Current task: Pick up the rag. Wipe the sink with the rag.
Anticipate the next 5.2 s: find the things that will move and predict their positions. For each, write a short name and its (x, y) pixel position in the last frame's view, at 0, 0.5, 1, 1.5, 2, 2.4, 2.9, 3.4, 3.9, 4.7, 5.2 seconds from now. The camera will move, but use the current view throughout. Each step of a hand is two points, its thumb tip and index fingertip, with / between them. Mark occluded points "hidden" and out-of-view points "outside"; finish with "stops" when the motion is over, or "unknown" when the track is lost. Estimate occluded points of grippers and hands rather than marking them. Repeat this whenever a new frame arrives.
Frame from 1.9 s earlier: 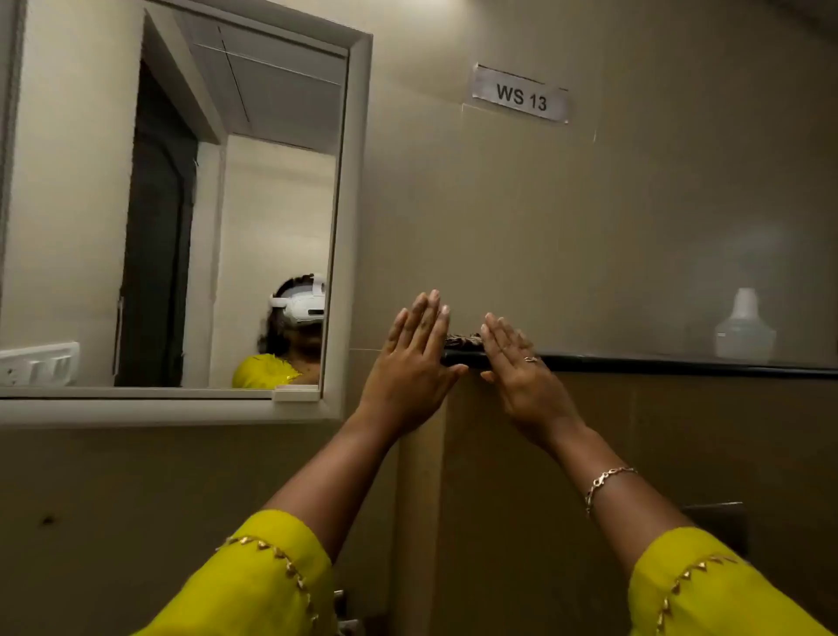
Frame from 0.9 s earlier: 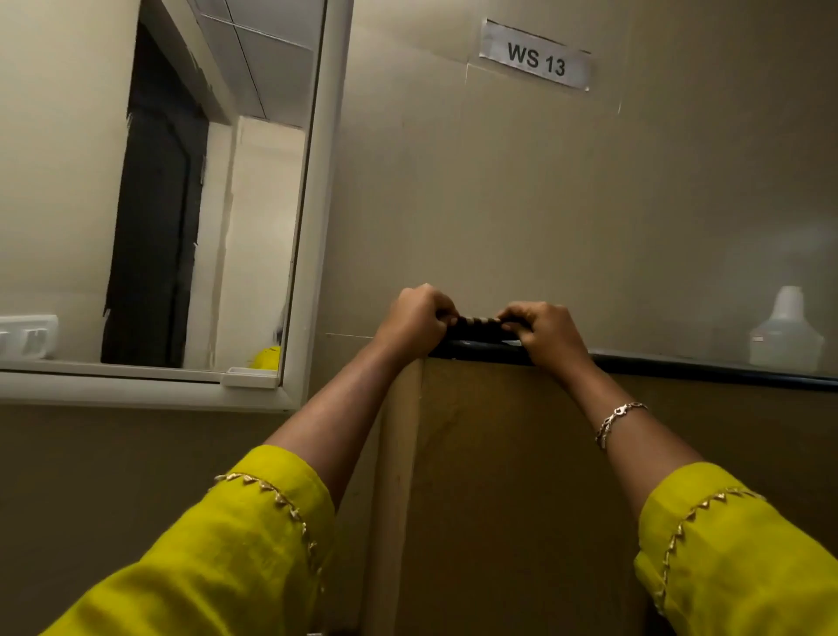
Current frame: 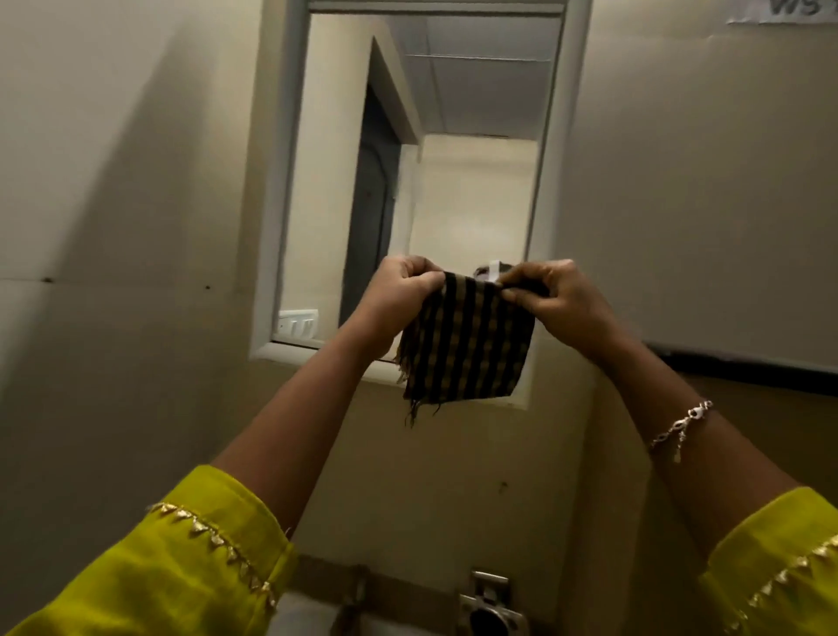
black and tan checkered rag: (466, 338) (334, 476) (288, 579) outside outside (290, 598) outside (302, 635) outside (302, 630) (293, 622)
left hand: (443, 271)/(454, 285) (331, 405)/(342, 419) (264, 525)/(277, 525) outside outside outside outside outside outside outside outside
right hand: (502, 291)/(489, 286) (436, 451)/(370, 455) (301, 585)/(281, 555) outside outside (301, 625)/(296, 564) outside/(293, 621) outside/(298, 616) outside/(296, 618) (276, 633)/(292, 627) (272, 615)/(285, 617)

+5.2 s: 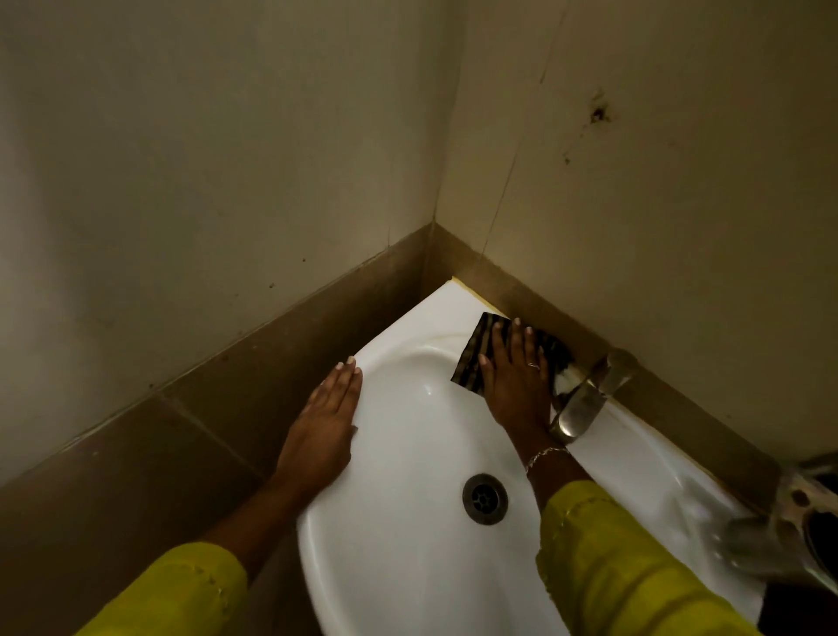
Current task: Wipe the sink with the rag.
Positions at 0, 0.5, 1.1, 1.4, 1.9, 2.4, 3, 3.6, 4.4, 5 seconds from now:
black and tan checkered rag: (508, 357) (455, 313) (493, 346) (517, 380) (452, 326) (407, 343) (512, 374) (380, 366) (329, 432) (331, 496)
left hand: (353, 415)/(354, 360) (344, 451)/(352, 382) (345, 446)/(352, 380) (355, 416)/(356, 359) (348, 419)/(353, 363) (352, 411)/(336, 353) (353, 413)/(341, 352) (371, 410)/(334, 350) (288, 434)/(300, 409) (281, 463)/(310, 461)
right hand: (489, 344)/(498, 343) (429, 314)/(443, 309) (464, 334)/(478, 332) (494, 368)/(513, 362) (418, 325)/(438, 309) (376, 354)/(385, 321) (478, 380)/(506, 355) (373, 339)/(372, 318) (268, 436)/(297, 386) (283, 508)/(287, 447)

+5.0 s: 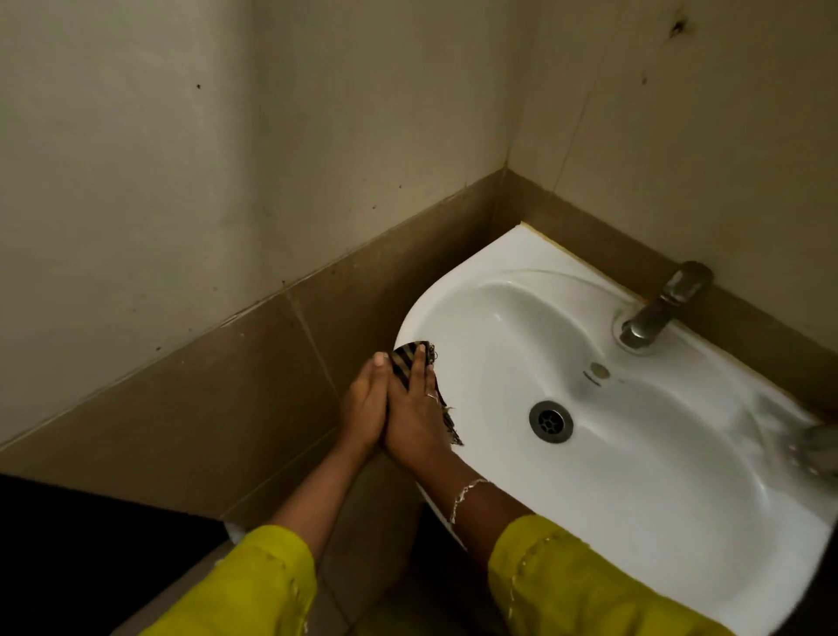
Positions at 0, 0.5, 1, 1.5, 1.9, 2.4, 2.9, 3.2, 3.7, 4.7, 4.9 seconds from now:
black and tan checkered rag: (419, 391) (430, 465) (456, 490) (552, 575) (673, 624) (704, 594) (748, 537) (755, 536) (774, 462) (656, 382) (611, 363)
left hand: (382, 351)/(403, 358) (446, 360)/(383, 345) (415, 386)/(385, 354) (418, 382)/(385, 354) (418, 384)/(387, 355) (418, 383)/(386, 358) (418, 385)/(386, 351) (435, 397)/(412, 341) (432, 392)/(415, 345) (431, 388)/(415, 348) (433, 381)/(415, 346)
right hand: (380, 396)/(383, 348) (388, 488)/(396, 412) (422, 489)/(435, 430) (495, 626)/(514, 546) outside/(618, 577) (666, 578)/(702, 550) (731, 545)/(769, 498) (739, 544)/(792, 507) (744, 458)/(800, 451) (615, 385)/(642, 365) (597, 405)/(595, 347)

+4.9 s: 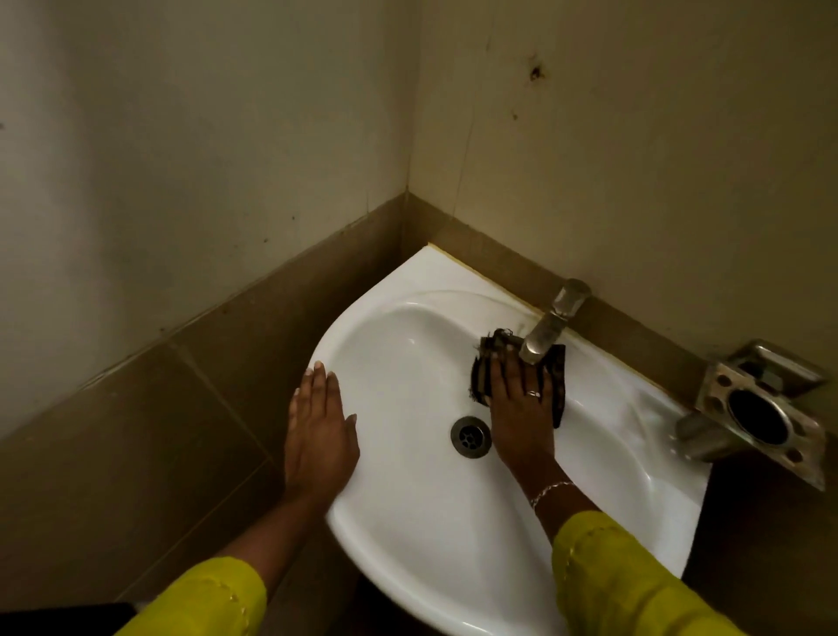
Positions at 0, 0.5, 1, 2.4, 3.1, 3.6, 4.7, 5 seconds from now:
black and tan checkered rag: (519, 375) (480, 327) (378, 338) (356, 467) (433, 564) (580, 579) (479, 360) (447, 337)
left hand: (347, 416)/(326, 381) (346, 409)/(326, 375) (363, 399)/(326, 364) (344, 404)/(342, 377) (361, 413)/(345, 389) (357, 414)/(344, 388) (360, 412)/(345, 389) (345, 412)/(346, 380)
right hand: (510, 416)/(504, 361) (454, 338)/(465, 294) (350, 347)/(357, 309) (325, 480)/(325, 426) (412, 593)/(401, 529) (584, 622)/(519, 565) (466, 391)/(444, 358) (439, 361)/(418, 336)

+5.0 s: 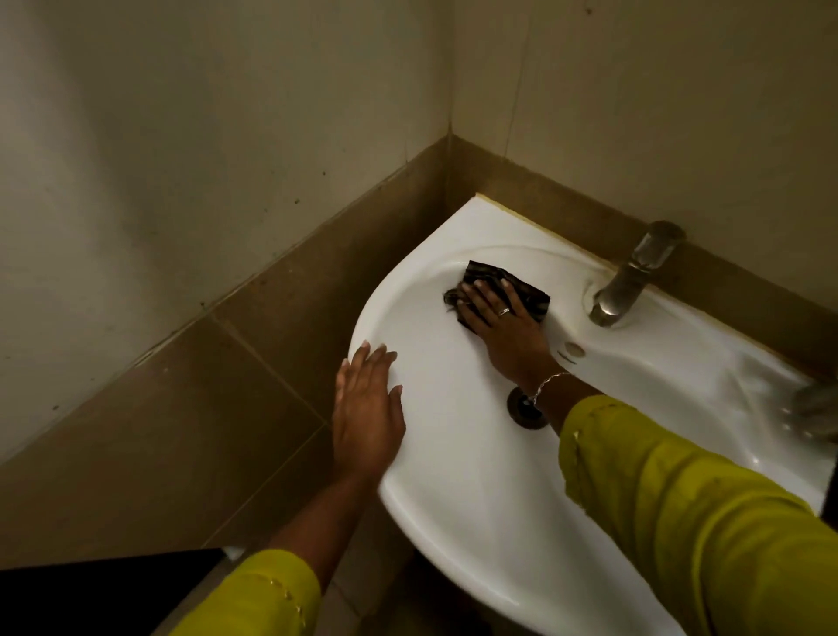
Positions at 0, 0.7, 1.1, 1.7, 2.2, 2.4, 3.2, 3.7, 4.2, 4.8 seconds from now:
black and tan checkered rag: (500, 299) (415, 363) (426, 434) (522, 530) (663, 461) (640, 405) (508, 340) (423, 362) (427, 434) (525, 527)
left hand: (393, 383)/(393, 350) (402, 371)/(381, 330) (402, 370)/(379, 332) (403, 373)/(381, 342) stops
right hand: (492, 326)/(467, 298) (372, 371)/(381, 335) (384, 453)/(389, 395) (500, 552)/(476, 495) (640, 493)/(628, 474) (631, 421)/(621, 424) (495, 367)/(474, 342) (409, 369)/(404, 327) (398, 447)/(389, 397) (511, 543)/(476, 494)

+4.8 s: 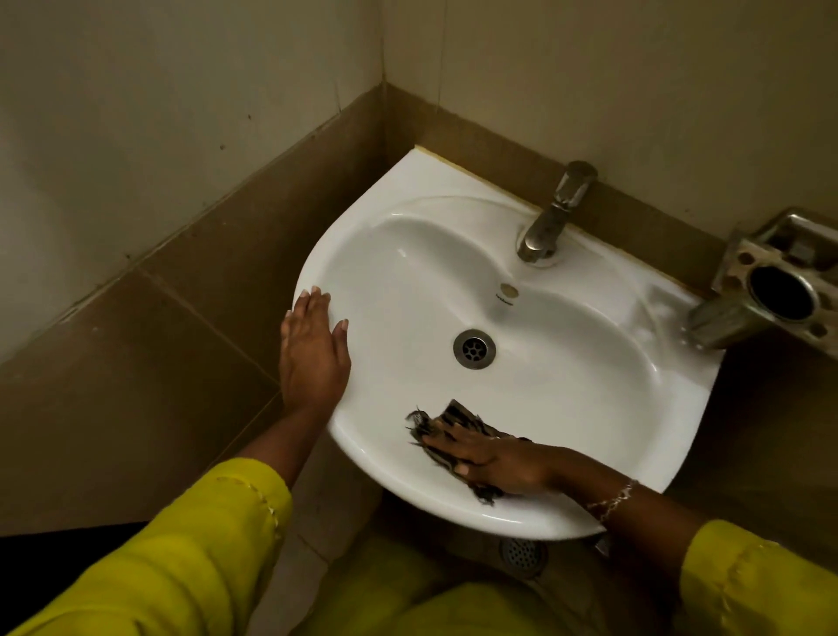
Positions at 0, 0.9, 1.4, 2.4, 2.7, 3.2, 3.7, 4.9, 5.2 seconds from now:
black and tan checkered rag: (466, 449) (539, 329) (457, 305) (394, 391) (473, 433) (567, 390) (506, 321) (422, 411) (479, 443)
right hand: (454, 463)/(423, 426) (546, 359)/(531, 348) (443, 327)/(427, 303) (373, 404)/(359, 360) (446, 448)/(425, 410) (549, 423)/(529, 394) (498, 353)/(486, 331) (408, 422)/(384, 383) (464, 455)/(435, 417)

